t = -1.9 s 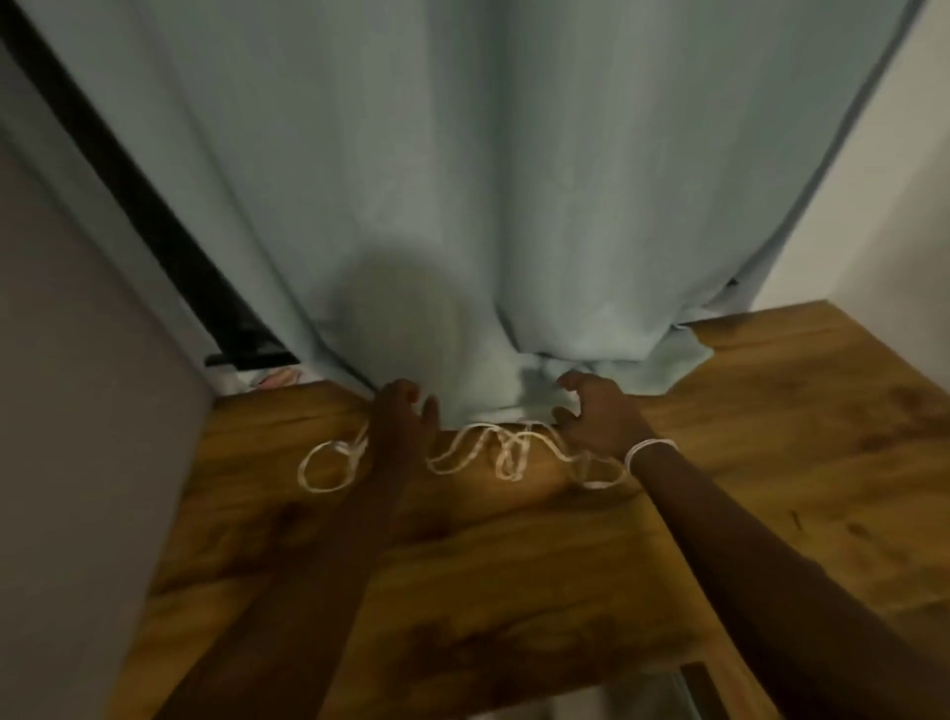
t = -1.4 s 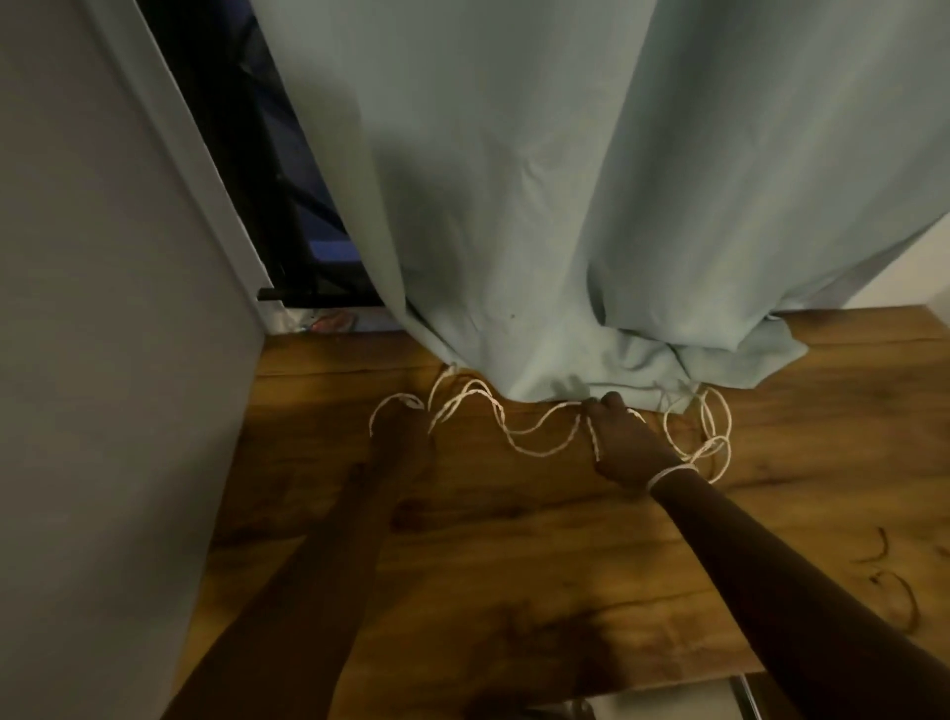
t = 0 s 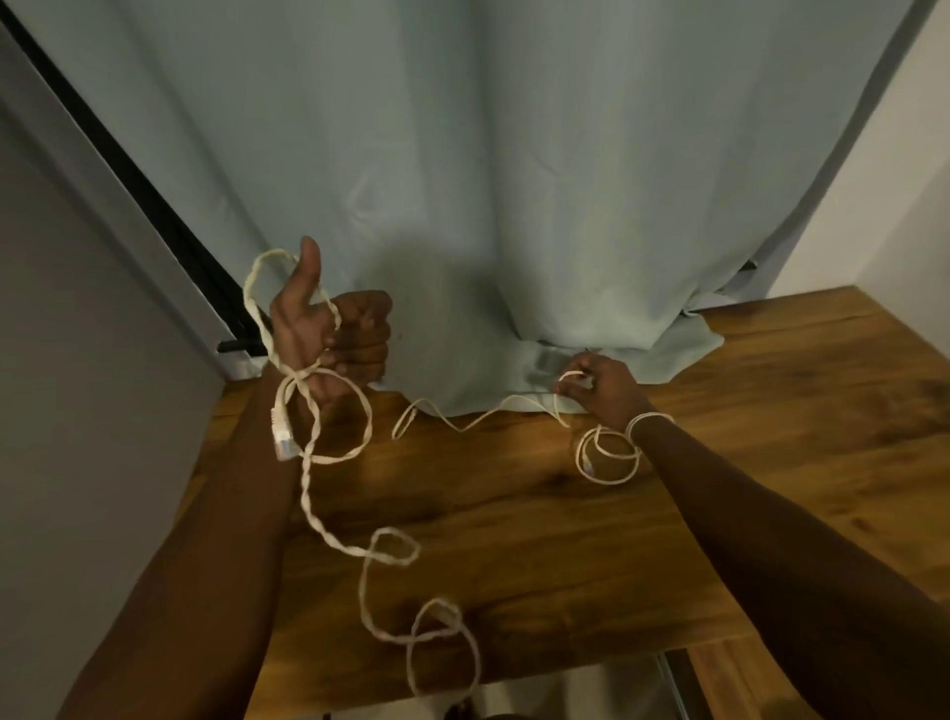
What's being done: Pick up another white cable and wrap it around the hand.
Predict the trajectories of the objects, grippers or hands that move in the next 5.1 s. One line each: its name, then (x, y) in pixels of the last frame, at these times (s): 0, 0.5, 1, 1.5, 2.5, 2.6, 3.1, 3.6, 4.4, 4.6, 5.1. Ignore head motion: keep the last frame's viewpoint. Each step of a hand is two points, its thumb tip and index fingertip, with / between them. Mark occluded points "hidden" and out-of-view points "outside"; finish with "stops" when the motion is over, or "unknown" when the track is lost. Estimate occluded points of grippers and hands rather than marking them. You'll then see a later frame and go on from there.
twisted white cable: (319, 445) (498, 356) (634, 255) (555, 307) (706, 224) (691, 223) (694, 307) (715, 190) (663, 205) (653, 174) (682, 240)
smooth white cable: (572, 423) (552, 407) stops
left hand: (342, 243)/(384, 322) (469, 235)/(445, 268) (544, 267)/(539, 296) (516, 147)/(560, 156) (578, 54)/(614, 100) (561, 2)/(624, 16) (643, 127)/(659, 118) (680, 156)/(667, 206) (627, 160)/(641, 212) (608, 56)/(637, 91) (679, 193)/(662, 218)
right hand: (554, 391)/(564, 381) (531, 228)/(478, 287) (658, 139)/(638, 166) (649, 166)/(636, 155) (688, 32)/(672, 55) (649, 93)/(629, 137) (684, 269)/(618, 252) (770, 58)/(782, 71) (687, 93)/(698, 96) (662, 137)/(649, 192) (694, 198)/(697, 191)

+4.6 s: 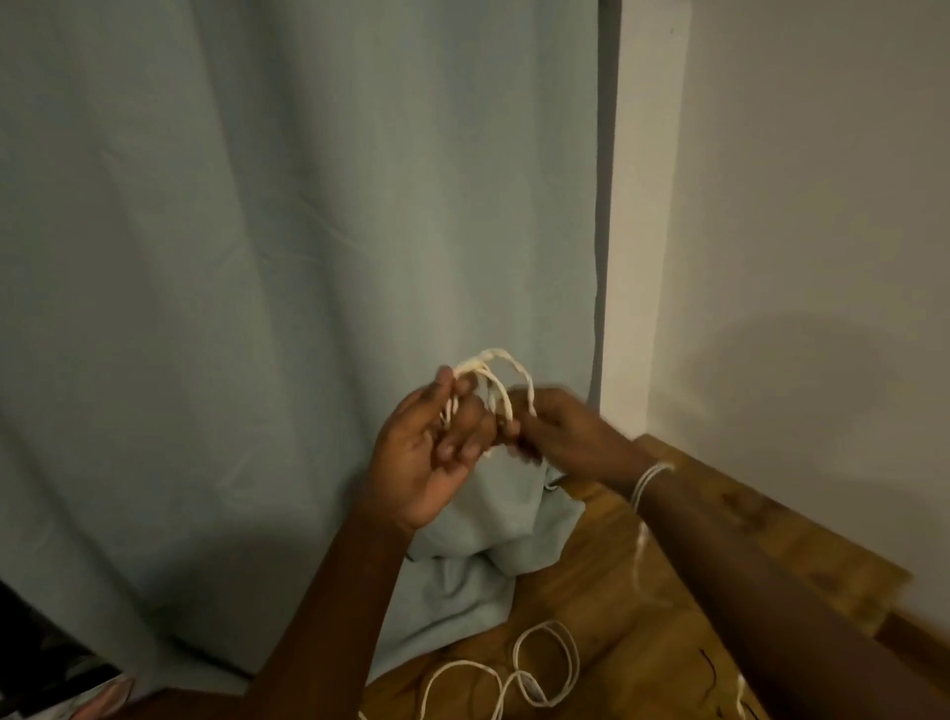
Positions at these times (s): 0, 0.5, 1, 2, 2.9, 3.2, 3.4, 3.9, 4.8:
twisted white cable: (487, 389) (525, 431) (502, 420) (495, 432) (470, 429) (456, 396) (423, 403) (481, 468) (418, 481)
left hand: (456, 374)/(483, 400) (521, 432)/(515, 448) (475, 390)/(493, 397) (478, 414)/(487, 431) (470, 431)/(476, 461) (420, 367)/(443, 379) (407, 363)/(434, 350) (503, 472)/(500, 488) (409, 459)/(409, 491)
right hand: (499, 401)/(501, 435) (533, 435)/(533, 429) (539, 481)/(534, 501) (514, 406)/(500, 434) (500, 380)/(499, 374) (480, 435)/(470, 397) (473, 523)/(457, 452) (521, 412)/(495, 455) (465, 487)/(455, 435)

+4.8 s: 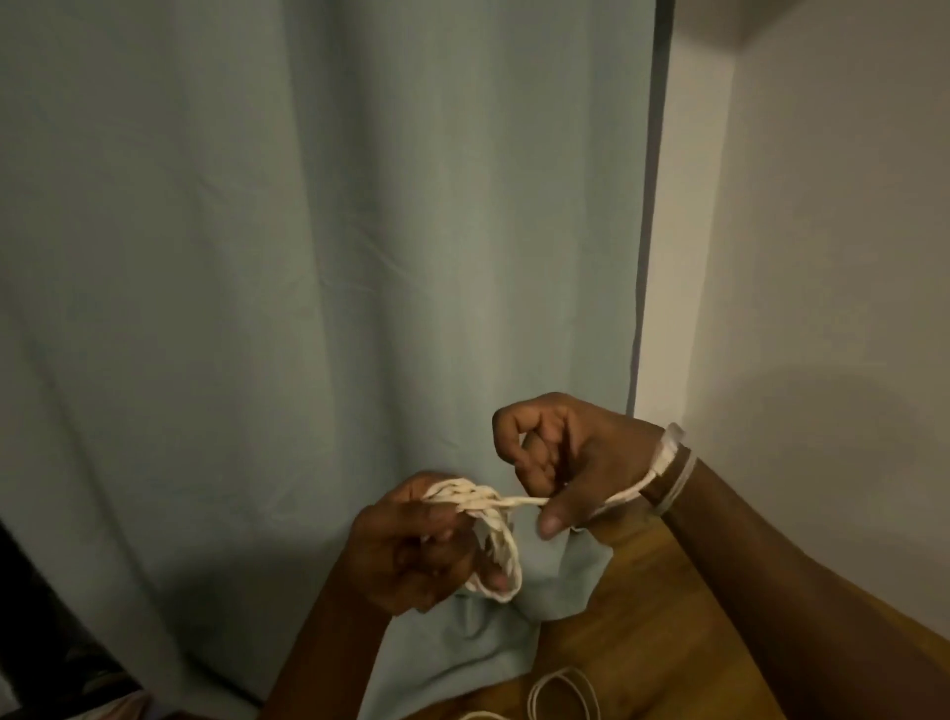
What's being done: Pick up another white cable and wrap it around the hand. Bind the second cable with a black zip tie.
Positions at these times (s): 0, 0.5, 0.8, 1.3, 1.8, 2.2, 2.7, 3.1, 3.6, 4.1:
twisted white cable: (482, 523) (382, 450) (376, 434) (463, 458) (561, 488) (629, 519) (739, 530) (716, 537) (690, 607) (642, 588)
black zip tie: outside outside outside outside outside outside outside outside (728, 690) (706, 638)
left hand: (473, 499)/(474, 532) (365, 423)/(379, 438) (349, 405)/(355, 426) (447, 419)/(479, 457) (537, 448)/(554, 461) (625, 465)/(656, 491) (726, 489)/(748, 509) (707, 532)/(735, 550) (671, 563)/(675, 586) (611, 554)/(633, 580)
right hand: (529, 533)/(519, 477) (526, 467)/(466, 456) (470, 455)/(450, 430) (507, 422)/(464, 454) (596, 446)/(565, 479) (648, 469)/(651, 498) (759, 489)/(747, 502) (729, 540)/(711, 558) (734, 673)/(769, 701) (706, 642)/(714, 642)

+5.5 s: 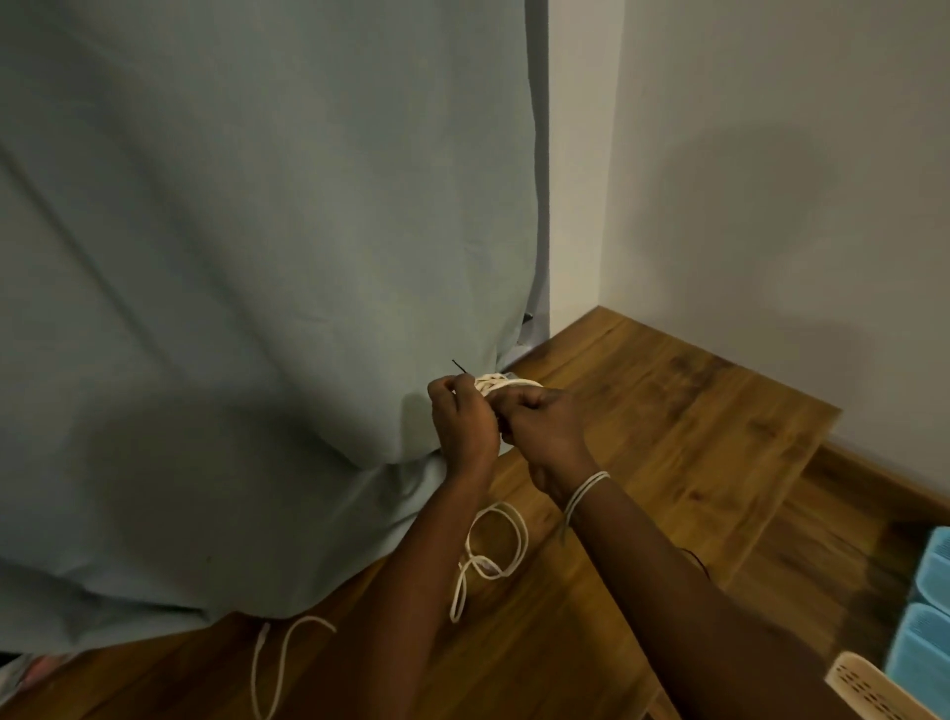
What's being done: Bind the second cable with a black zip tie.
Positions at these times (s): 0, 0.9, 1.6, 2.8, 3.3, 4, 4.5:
twisted white cable: (500, 393) (519, 397) (538, 344) (521, 331) (526, 330) (541, 340) (531, 323)
black zip tie: (465, 371) (509, 326) (546, 312) (543, 299) (549, 296) (565, 304) (557, 297)
left hand: (462, 379)/(465, 375) (494, 335)/(502, 333) (534, 305)/(539, 297) (537, 303)/(538, 293) (540, 302)/(541, 295) (557, 306)/(564, 295) (554, 299)/(552, 290)
right hand: (498, 400)/(484, 399) (525, 355)/(525, 335) (561, 319)/(557, 301) (560, 303)/(555, 289) (561, 304)/(554, 290) (568, 301)/(556, 307) (582, 276)/(560, 290)

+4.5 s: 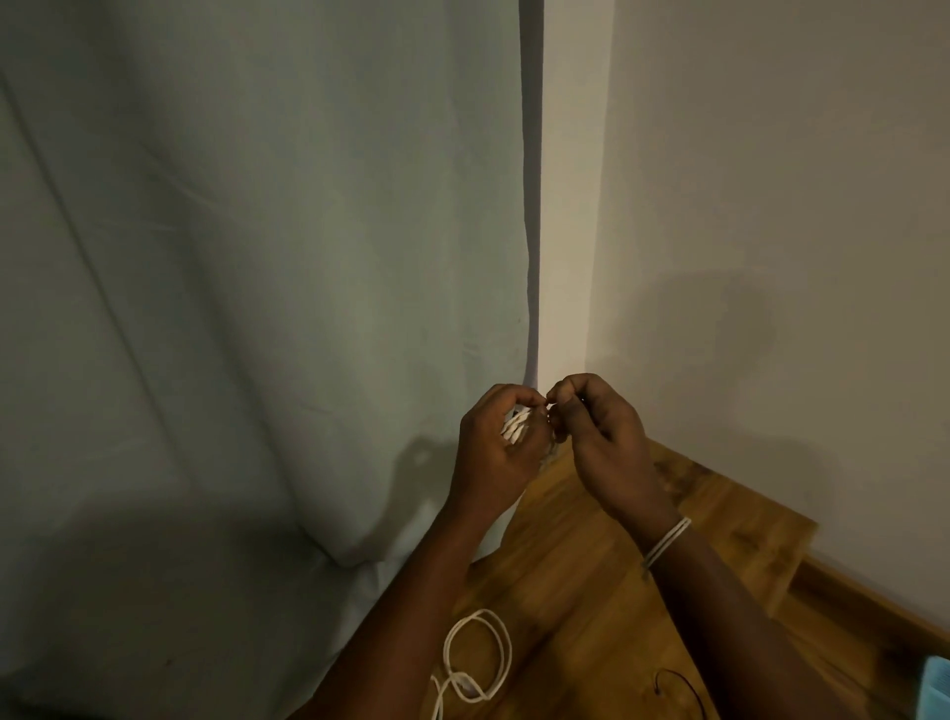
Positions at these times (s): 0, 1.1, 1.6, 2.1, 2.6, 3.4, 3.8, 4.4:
twisted white cable: (522, 428) (500, 456) (497, 452) (488, 460) (493, 476) (474, 481) (470, 481) (490, 480)
black zip tie: (546, 407) (526, 438) (503, 431) (504, 425) (515, 446) (475, 454) (471, 457) (489, 452)
left hand: (544, 408)/(542, 399) (525, 451)/(521, 442) (484, 422)/(497, 418) (490, 432)/(499, 426) (513, 460)/(510, 462) (462, 449)/(475, 443) (463, 445)/(468, 442) (497, 458)/(491, 445)
right hand: (568, 390)/(549, 400) (541, 414)/(525, 429) (519, 435)/(506, 435) (524, 418)/(507, 423) (532, 414)/(516, 435) (489, 467)/(476, 460) (480, 475)/(470, 465) (487, 468)/(483, 444)

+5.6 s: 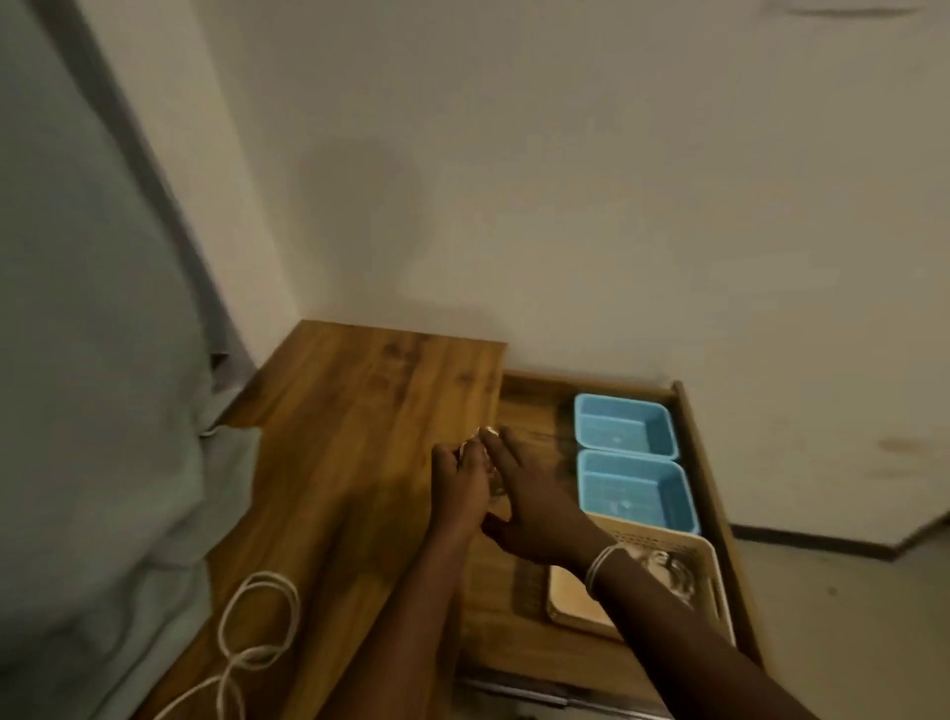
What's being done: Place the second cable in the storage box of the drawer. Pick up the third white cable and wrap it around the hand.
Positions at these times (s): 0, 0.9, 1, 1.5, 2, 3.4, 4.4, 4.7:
twisted white cable: (482, 457) (652, 481) (649, 487) (658, 487) (658, 484) hidden hidden hidden
smooth white cable: (248, 641) hidden hidden hidden hidden outside outside outside
left hand: (477, 438)/(472, 450) (648, 476)/(643, 470) (643, 483)/(641, 473) (647, 486)/(642, 480) (645, 479)/(636, 481) outside outside outside
right hand: (473, 516)/(484, 425) (661, 475)/(648, 473) (657, 484)/(640, 485) (653, 484)/(653, 487) (663, 488)/(652, 501) outside outside outside

